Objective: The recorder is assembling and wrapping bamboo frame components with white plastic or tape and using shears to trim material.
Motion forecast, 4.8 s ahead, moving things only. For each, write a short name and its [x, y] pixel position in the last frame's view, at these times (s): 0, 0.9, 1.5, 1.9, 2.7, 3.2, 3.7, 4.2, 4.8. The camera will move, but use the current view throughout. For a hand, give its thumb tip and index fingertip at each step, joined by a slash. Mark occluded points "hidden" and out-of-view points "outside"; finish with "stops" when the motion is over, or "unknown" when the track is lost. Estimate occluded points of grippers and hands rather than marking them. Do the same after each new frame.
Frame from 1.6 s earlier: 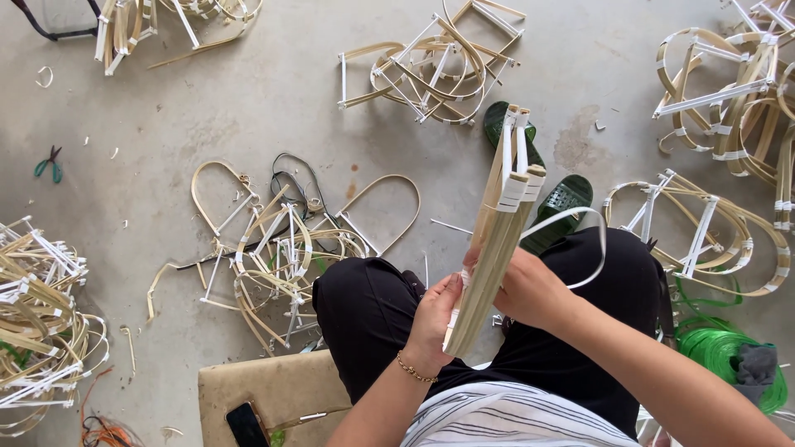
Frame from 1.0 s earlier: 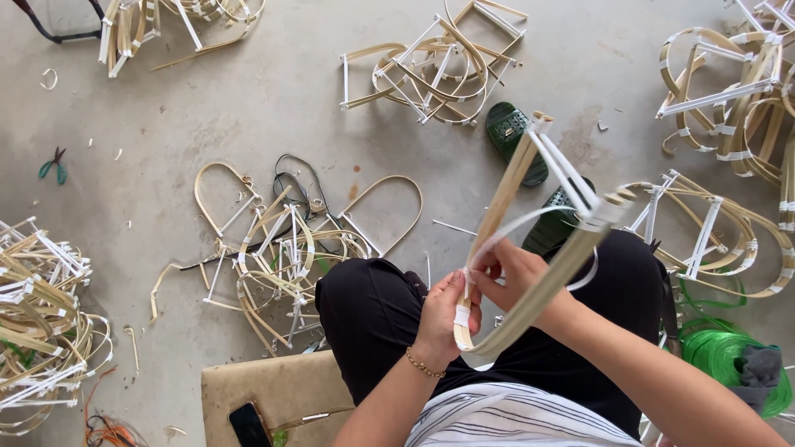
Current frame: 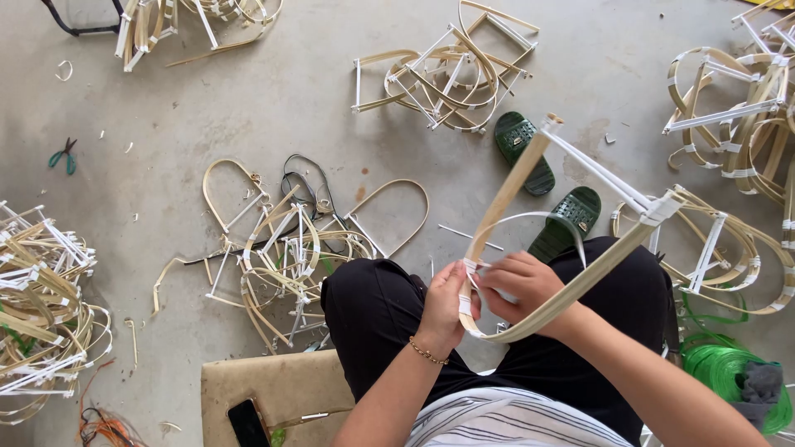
U-shaped bamboo frame with white crossbars: [559, 236] [430, 216] [450, 183] [447, 181] [504, 231] [599, 208] [578, 220] [565, 242] [604, 236]
white plastic wrapping strip: [547, 215] [542, 265] [579, 282] [576, 335] [646, 309] hidden hidden hidden hidden
teal-handled scissors: hidden [661, 291] [661, 291] [626, 305] [659, 363] [642, 333] hidden hidden hidden
left hand: [454, 261]/[473, 266] [463, 254]/[478, 254] [479, 242]/[488, 250] [481, 252]/[488, 257] [591, 263]/[601, 269] [565, 250]/[564, 231] [545, 261]/[549, 244] [526, 298]/[536, 285] [506, 304]/[499, 279]
right hand: [493, 299]/[492, 290] [543, 297]/[547, 340] [681, 318]/[667, 314] [600, 325]/[603, 321] [628, 375]/[637, 331] [621, 341]/[635, 314] [708, 319]/[682, 274] [626, 320]/[611, 270] [637, 284]/[622, 260]

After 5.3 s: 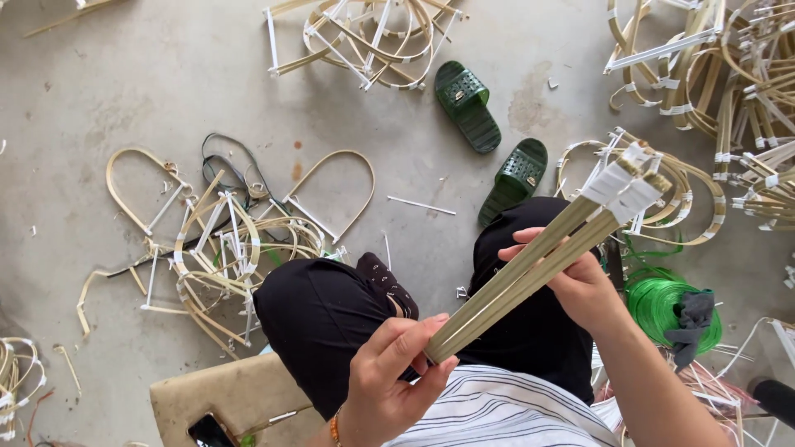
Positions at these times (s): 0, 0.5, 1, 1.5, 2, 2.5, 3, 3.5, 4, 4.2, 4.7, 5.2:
U-shaped bamboo frame with white crossbars: [540, 255] [539, 252] [541, 258] [517, 285] [427, 264] [478, 278] [517, 304] [509, 294] [487, 291] [475, 298] [483, 302] [501, 307]
gray cloth glove: [691, 323] [691, 323] [691, 323] [691, 323] [691, 323] [672, 284] [538, 268] [559, 278] [579, 238] [564, 230] [549, 259] [494, 308]
left hand: [452, 358]/[442, 318] [483, 394]/[454, 330] [497, 423]/[462, 344] [439, 389]/[445, 327] [445, 316]/[457, 304] [486, 320]/[491, 314] [490, 318]/[501, 322] [489, 323]/[501, 321] [484, 332]/[496, 321] [483, 330]/[490, 326] [483, 337]/[491, 338] [486, 325]/[498, 330]
right hand: [535, 262]/[520, 237] [515, 279]/[491, 256] [502, 283]/[476, 269] [491, 290]/[471, 277] [637, 256]/[639, 250] [666, 281]/[667, 286] [538, 295]/[535, 272] [535, 303]/[531, 279] [531, 295]/[529, 256] [527, 294]/[527, 258] [518, 298]/[517, 275] [517, 363]/[509, 343]

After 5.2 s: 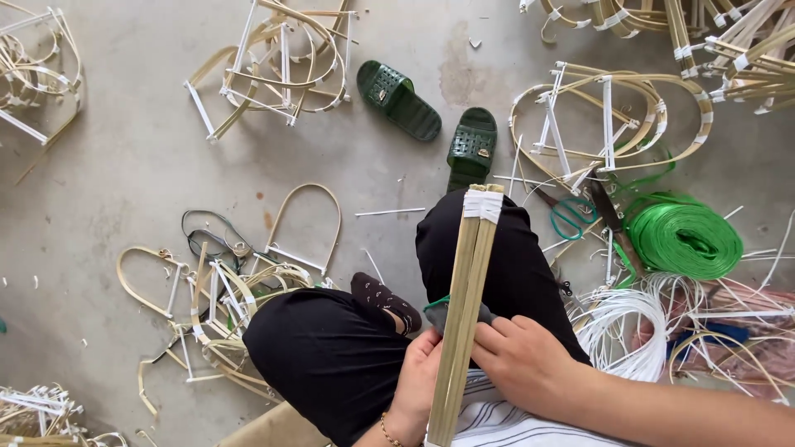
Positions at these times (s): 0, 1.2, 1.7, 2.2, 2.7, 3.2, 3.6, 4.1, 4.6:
U-shaped bamboo frame with white crossbars: [463, 310] [458, 291] [509, 242] [486, 247] [482, 240] [485, 249] [472, 245] [463, 238] [461, 238]
gray cloth glove: [453, 314] [474, 309] [552, 255] [494, 276] [517, 230] [533, 221] [509, 185] [636, 237] [707, 218]
left hand: [452, 333]/[466, 333] [440, 333]/[449, 326] [440, 343]/[419, 313] [475, 366]/[451, 326] [475, 369]/[449, 322] [475, 373]/[445, 323] [474, 371]/[444, 319] [449, 359]/[425, 314] [407, 316]/[416, 302]
right hand: [489, 364]/[475, 346] [492, 337]/[469, 312] [544, 279]/[534, 249] [483, 301]/[475, 277] [487, 294]/[479, 271] [501, 261]/[487, 235] [500, 254]/[490, 226] [637, 251]/[632, 236] [523, 225]/[510, 193]

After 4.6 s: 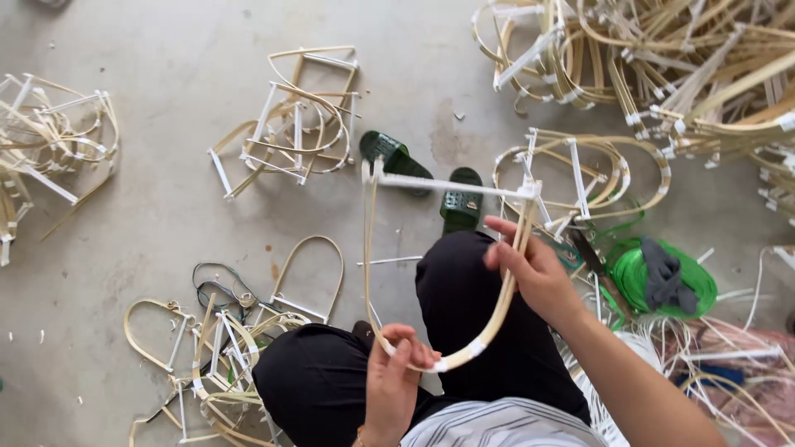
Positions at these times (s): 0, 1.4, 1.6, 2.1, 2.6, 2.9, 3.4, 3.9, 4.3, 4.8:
U-shaped bamboo frame with white crossbars: [447, 267] [405, 344] [398, 376] [423, 378] [386, 380] [406, 367] [414, 360] [418, 368] [430, 382] [460, 398]
red-handled pruning shears: hidden hidden hidden hidden [565, 318] [565, 318] [580, 307] [663, 291] [614, 295] [493, 332]
left hand: [399, 340]/[408, 328] [339, 274]/[360, 290] [415, 307]/[433, 315] [435, 318]/[458, 329] [422, 330]/[438, 332] [428, 331]/[445, 333] [436, 334]/[446, 325] [448, 330]/[464, 331] [447, 332]/[463, 322] [440, 337]/[458, 331]
right hand: [501, 254]/[488, 229] [467, 361]/[445, 328] [440, 309]/[439, 262] [447, 311]/[448, 283] [558, 244]/[560, 225] [572, 315]/[588, 311] [570, 333]/[595, 311] [634, 305]/[630, 296] [605, 328]/[589, 288] [522, 368]/[519, 339]

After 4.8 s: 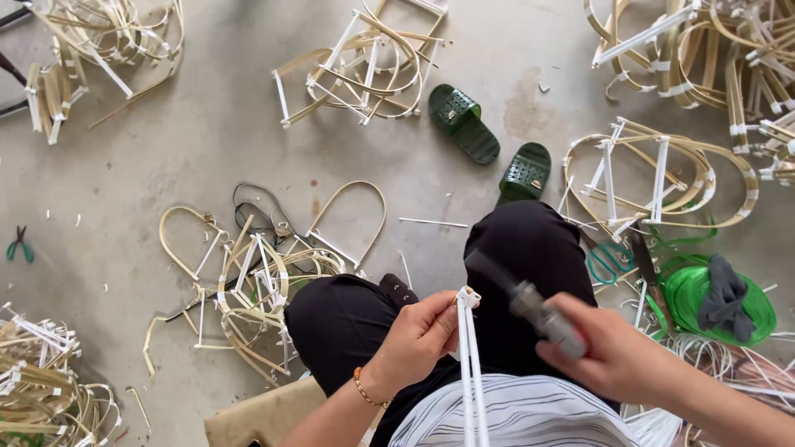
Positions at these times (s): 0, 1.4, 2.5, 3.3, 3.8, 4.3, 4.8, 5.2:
U-shaped bamboo frame with white crossbars: [470, 372] [489, 367] [416, 360] [460, 362] [460, 366] [468, 363] [452, 352] [432, 279]
red-handled pruning shears: [537, 310] [497, 319] [400, 286] [485, 240] [489, 326] [488, 321] [509, 273] hidden
left hand: [461, 309]/[480, 307] [455, 307]/[471, 294] [430, 321]/[439, 288] [446, 307]/[461, 295] [438, 305]/[454, 286] [453, 306]/[468, 286] [443, 279]/[460, 266] [365, 198]/[384, 186]
right hand: [538, 358]/[539, 329] [516, 346]/[505, 300] [442, 313]/[426, 275] [495, 301]/[484, 250] [532, 361]/[489, 281] [529, 356]/[494, 285] [536, 310]/[533, 288] [608, 303]/[626, 304]

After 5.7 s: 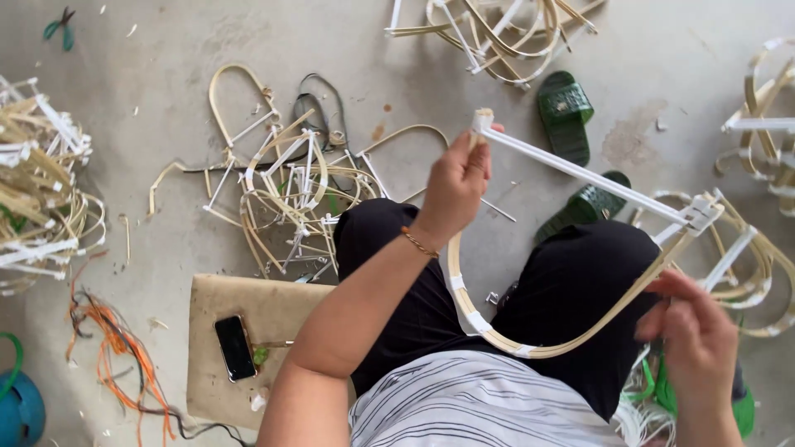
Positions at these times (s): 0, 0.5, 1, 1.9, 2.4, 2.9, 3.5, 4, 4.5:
U-shaped bamboo frame with white crossbars: [565, 248] [565, 201] [375, 140] [522, 58] stops
U-shaped bamboo frame with loose ends: hidden hidden hidden hidden [306, 231] [244, 236] [246, 194] [527, 271] [617, 269]
left hand: [487, 145]/[504, 133] [438, 268]/[446, 244] [345, 207]/[347, 193] [359, 271]/[359, 275] [324, 237]/[297, 251] [249, 251]/[255, 255] [196, 245]/[211, 236] [457, 231]/[451, 181] [498, 215]/[479, 179]
right hand: [672, 300]/[666, 276] [607, 258]/[604, 234] [572, 280]/[565, 253] unknown

